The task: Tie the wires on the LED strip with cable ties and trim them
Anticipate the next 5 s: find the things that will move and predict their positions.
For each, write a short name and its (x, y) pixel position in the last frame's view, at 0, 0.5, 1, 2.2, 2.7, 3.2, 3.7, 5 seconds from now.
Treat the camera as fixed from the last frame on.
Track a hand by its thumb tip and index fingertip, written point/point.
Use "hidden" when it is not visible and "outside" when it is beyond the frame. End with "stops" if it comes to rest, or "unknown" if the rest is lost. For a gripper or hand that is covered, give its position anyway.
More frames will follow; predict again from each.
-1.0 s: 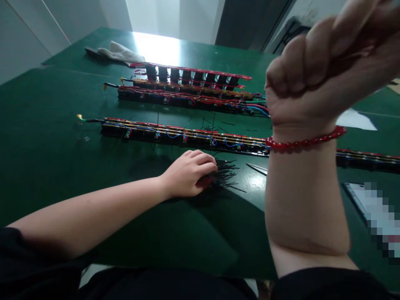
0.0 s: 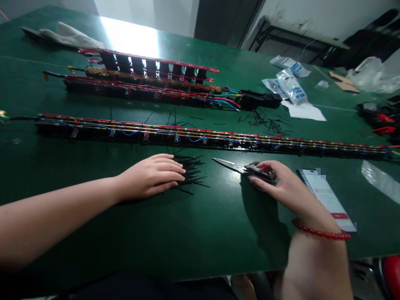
scissors with black and grey handles: (249, 171) (249, 171) (233, 166) (202, 141) (200, 142) (201, 142) (200, 141) hidden
left hand: (174, 183)/(185, 181) (174, 175)/(179, 173) (171, 134)/(174, 134) (182, 117)/(182, 121) (183, 118)/(183, 122) (182, 117)/(182, 121) (183, 117)/(183, 121) (180, 117)/(171, 120)
right hand: (252, 177)/(256, 168) (257, 178)/(258, 173) (225, 176)/(232, 165) (206, 148)/(213, 146) (206, 149)/(213, 151) stops

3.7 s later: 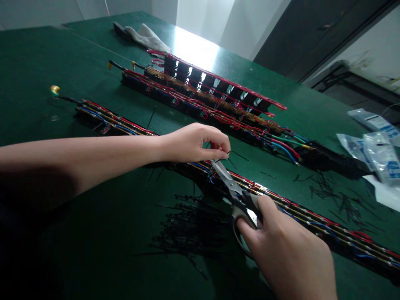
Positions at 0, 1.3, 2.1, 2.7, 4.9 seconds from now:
scissors with black and grey handles: (238, 197) hidden (263, 223) (264, 222) hidden
left hand: (227, 156)/(224, 160) (220, 151)/(208, 150) (205, 156)/(219, 161) (207, 157)/(218, 164) (201, 133)/(214, 137)

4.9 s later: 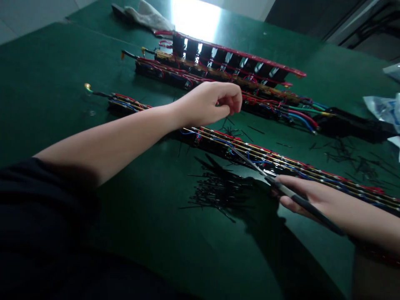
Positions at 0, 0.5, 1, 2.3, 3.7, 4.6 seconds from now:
scissors with black and grey handles: hidden (238, 163) (238, 158) (240, 159) (249, 156) (243, 148)
left hand: (222, 112)/(235, 116) (206, 119)/(204, 122) (206, 121)/(207, 123) (195, 148)/(209, 125) (212, 119)/(211, 119) (212, 117)/(210, 119)

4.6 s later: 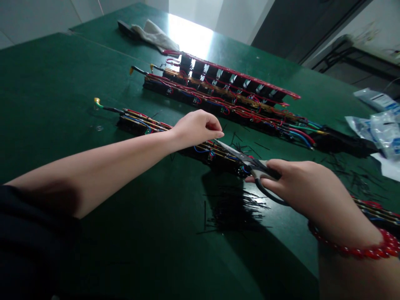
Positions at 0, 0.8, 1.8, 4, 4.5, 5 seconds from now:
scissors with black and grey handles: (252, 165) (220, 146) (224, 152) hidden (219, 171) (220, 170)
left hand: (222, 134)/(219, 136) (171, 109)/(164, 112) (194, 121)/(192, 125) (186, 135)/(193, 135) stops
right hand: (249, 176)/(263, 177) (217, 156)/(239, 160) (223, 161)/(237, 164) unknown

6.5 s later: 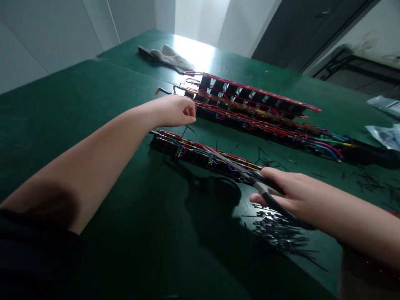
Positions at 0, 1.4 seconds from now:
scissors with black and grey handles: (255, 180) (212, 155)
left hand: (194, 125)/(192, 122) (189, 129)/(182, 130)
right hand: (243, 188)/(251, 182) (212, 164)/(225, 167)

